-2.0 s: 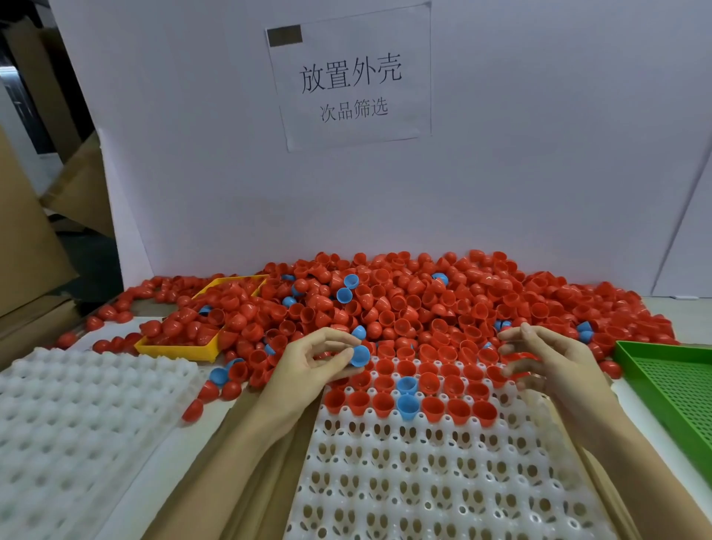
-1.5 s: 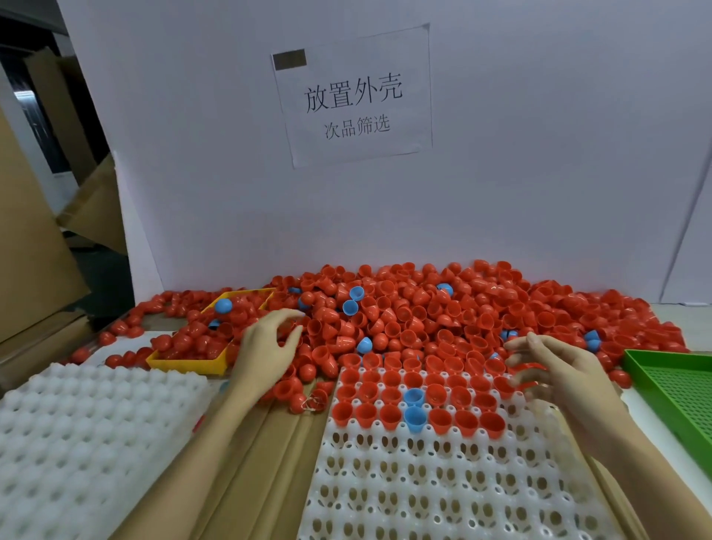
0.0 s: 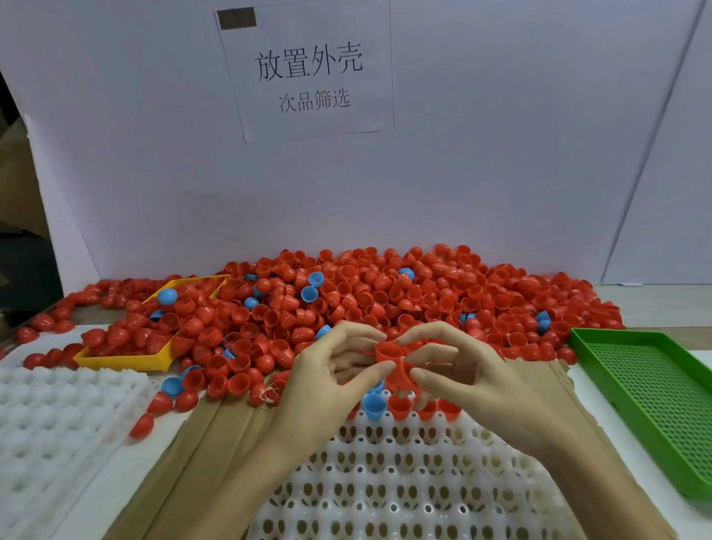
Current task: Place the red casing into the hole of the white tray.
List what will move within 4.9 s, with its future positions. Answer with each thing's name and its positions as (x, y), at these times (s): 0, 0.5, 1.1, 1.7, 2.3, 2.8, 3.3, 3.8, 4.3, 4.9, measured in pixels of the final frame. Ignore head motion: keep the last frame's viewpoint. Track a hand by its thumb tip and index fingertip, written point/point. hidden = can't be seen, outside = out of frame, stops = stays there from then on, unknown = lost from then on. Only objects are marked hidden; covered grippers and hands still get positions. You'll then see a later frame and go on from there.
pair of red casings: (396, 363) (443, 350) (405, 384) (476, 399) stops
thin string scrap: (268, 394) (268, 394) (268, 394) (268, 394) (249, 363) (213, 344) (174, 322) hidden hidden hidden
pair of red casings: hidden hidden hidden hidden hidden hidden (293, 328) (386, 364) hidden hidden
left hand: (392, 368)/(387, 340) (433, 400)/(435, 342) (400, 357)/(405, 350) (276, 352)/(270, 362) (259, 364)/(257, 367) (281, 385)/(287, 364) (292, 341)/(297, 317) (381, 372)/(383, 355) (283, 378)/(287, 366) (199, 333)/(215, 303)
right hand: (412, 372)/(401, 345) (449, 343)/(436, 347) (404, 381)/(401, 371) (465, 400)/(464, 392) (473, 349)/(465, 352) (469, 350)/(461, 356) (469, 344)/(458, 351) (419, 369)/(405, 344) (438, 347)/(421, 349) (442, 346)/(424, 352)

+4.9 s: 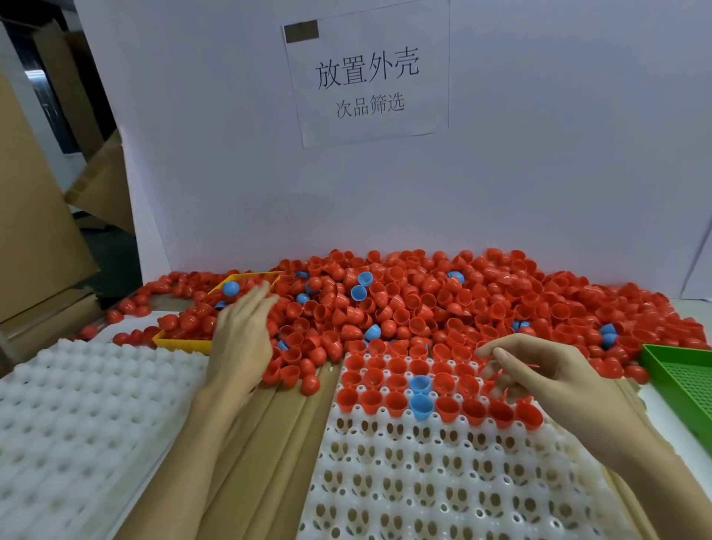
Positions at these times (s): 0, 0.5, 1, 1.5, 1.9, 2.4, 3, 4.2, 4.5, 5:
pair of red casings: hidden hidden hidden (483, 375) (524, 351) (499, 354) (464, 390) (564, 412) (556, 409) (555, 405)
left hand: (259, 323)/(273, 297) (344, 357)/(333, 349) (346, 337)/(328, 332) (455, 392)/(450, 379) (347, 322)/(341, 320) (369, 335)/(374, 322) (483, 397)/(479, 395) (395, 363)/(399, 335) (391, 359)/(394, 334) (345, 325)/(357, 317)
right hand: (498, 351)/(479, 356) (496, 354)/(479, 362) (501, 350)/(484, 357) (479, 365)/(464, 346) (503, 349)/(494, 339) (512, 355)/(492, 349) (461, 406)/(453, 366) (561, 410)/(559, 404) (558, 413)/(546, 402) (586, 350)/(569, 330)

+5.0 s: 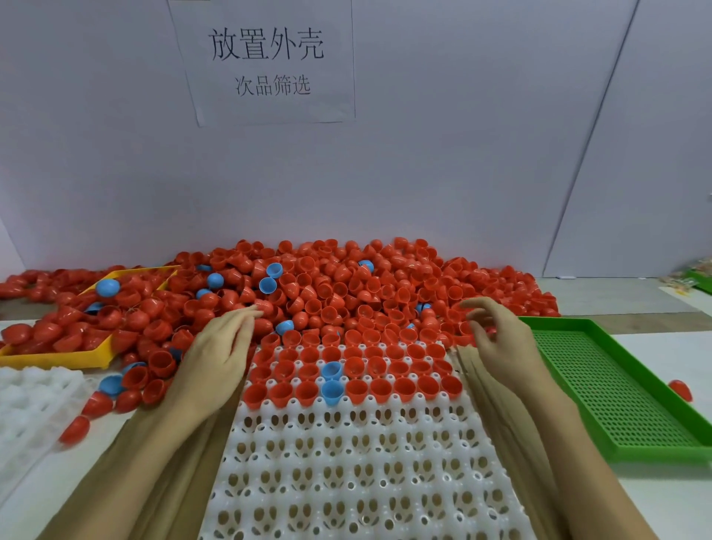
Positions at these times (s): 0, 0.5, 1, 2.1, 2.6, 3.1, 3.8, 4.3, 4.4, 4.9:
pair of red casings: hidden hidden (352, 348) (315, 367) (295, 350) (240, 434) (245, 432) stops
left hand: (249, 320)/(263, 310) (246, 321)/(253, 318) (361, 382)/(353, 301) (329, 358)/(300, 354) (289, 328)/(300, 347) (242, 430)/(259, 428) (260, 389)/(260, 389) (333, 301)/(342, 291) (344, 296)/(353, 285) (347, 300)/(353, 293)
right hand: (472, 325)/(459, 308) (447, 334)/(449, 302) (376, 355)/(355, 330) (447, 341)/(442, 321) (457, 321)/(444, 308) (462, 318)/(448, 308) (458, 320)/(444, 311) (451, 317)/(440, 310) stops

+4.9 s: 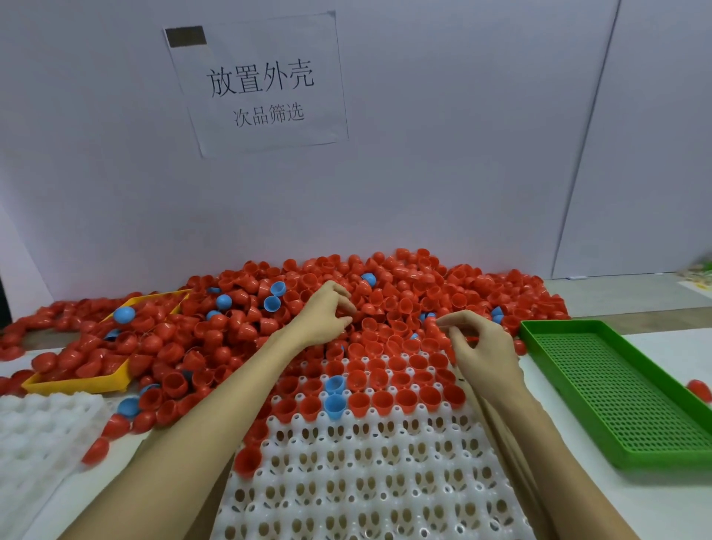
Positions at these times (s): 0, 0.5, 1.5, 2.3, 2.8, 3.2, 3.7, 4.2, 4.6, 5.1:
pair of red casings: (347, 318) (369, 345) (282, 411) (259, 457) (270, 453) stops
pair of red casings: hidden hidden hidden hidden hidden hidden (327, 330) (360, 380) (368, 372) (331, 389)
left hand: (349, 314)/(354, 307) (379, 355)/(380, 330) (297, 405)/(289, 401) (289, 446)/(292, 436) (328, 328)/(330, 322) (324, 323)/(338, 321) (329, 320)/(345, 316) (367, 396)/(360, 383) (345, 375)/(360, 366) (328, 385)/(331, 376)
right hand: (453, 325)/(436, 321) (384, 352)/(376, 335) (385, 353)/(370, 342) (409, 337)/(394, 333) (417, 334)/(403, 329) (416, 335)/(401, 331) (415, 334)/(400, 330) (370, 368)/(356, 354) (361, 394)/(374, 367) (377, 364)/(365, 354)

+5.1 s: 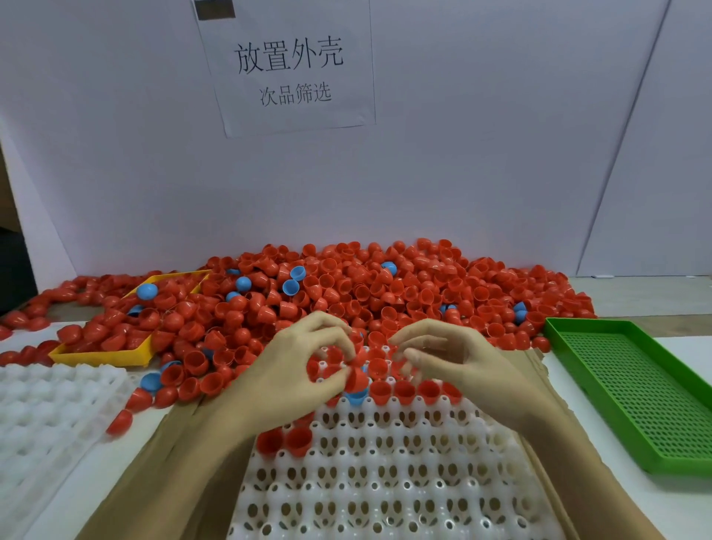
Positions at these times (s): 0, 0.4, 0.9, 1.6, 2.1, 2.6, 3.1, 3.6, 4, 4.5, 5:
pair of red casings: (356, 375) (327, 431) stops
pair of red casings: hidden hidden hidden hidden (378, 309) (409, 322) (392, 360) (372, 380) (355, 433) (357, 426) (357, 426)
left hand: (353, 371)/(357, 362) (332, 431)/(327, 423) (335, 396)/(330, 399) (392, 302)/(392, 288) (379, 313)/(384, 293) (410, 346)/(412, 332) (367, 361)/(377, 337) (370, 378)/(368, 365) (360, 425)/(364, 426) (360, 384)/(362, 390) (364, 313)/(367, 303)
right hand: (404, 353)/(392, 341) (421, 336)/(408, 331) (436, 330)/(421, 327) (452, 318)/(437, 319) (449, 320)/(434, 320) (437, 325)/(420, 313) (411, 352)/(395, 339) (412, 358)/(386, 335) (431, 337)/(408, 323) (440, 327)/(419, 319) (455, 319)/(438, 310)

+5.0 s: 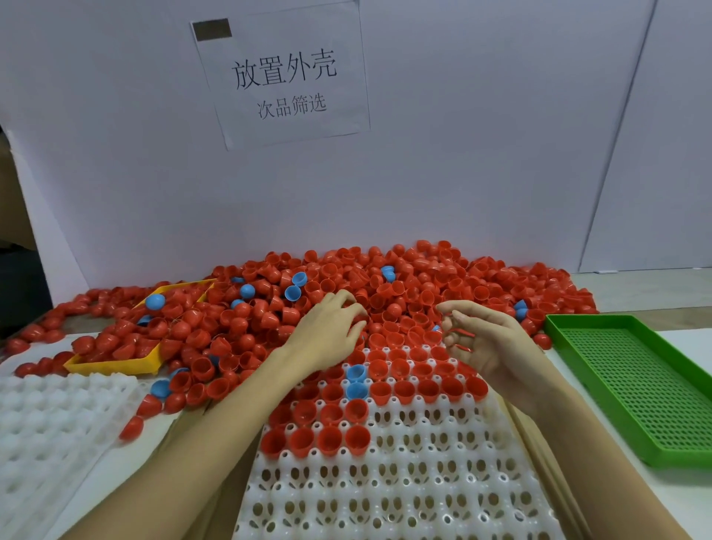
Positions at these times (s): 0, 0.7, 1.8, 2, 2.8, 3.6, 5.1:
pair of red casings: hidden (351, 312) (374, 361) (365, 372) (377, 380) (384, 425) (385, 425)
left hand: (364, 316)/(366, 306) (357, 315)/(350, 311) (360, 352)/(365, 364) (346, 339)/(347, 387) (370, 369)/(369, 360) (388, 421)/(386, 418) (384, 350)/(389, 322)
right hand: (450, 318)/(433, 310) (447, 320)/(431, 312) (395, 375)/(379, 337) (386, 371)/(375, 367) (384, 373)/(370, 387) (438, 337)/(419, 336) (432, 327)/(421, 303)

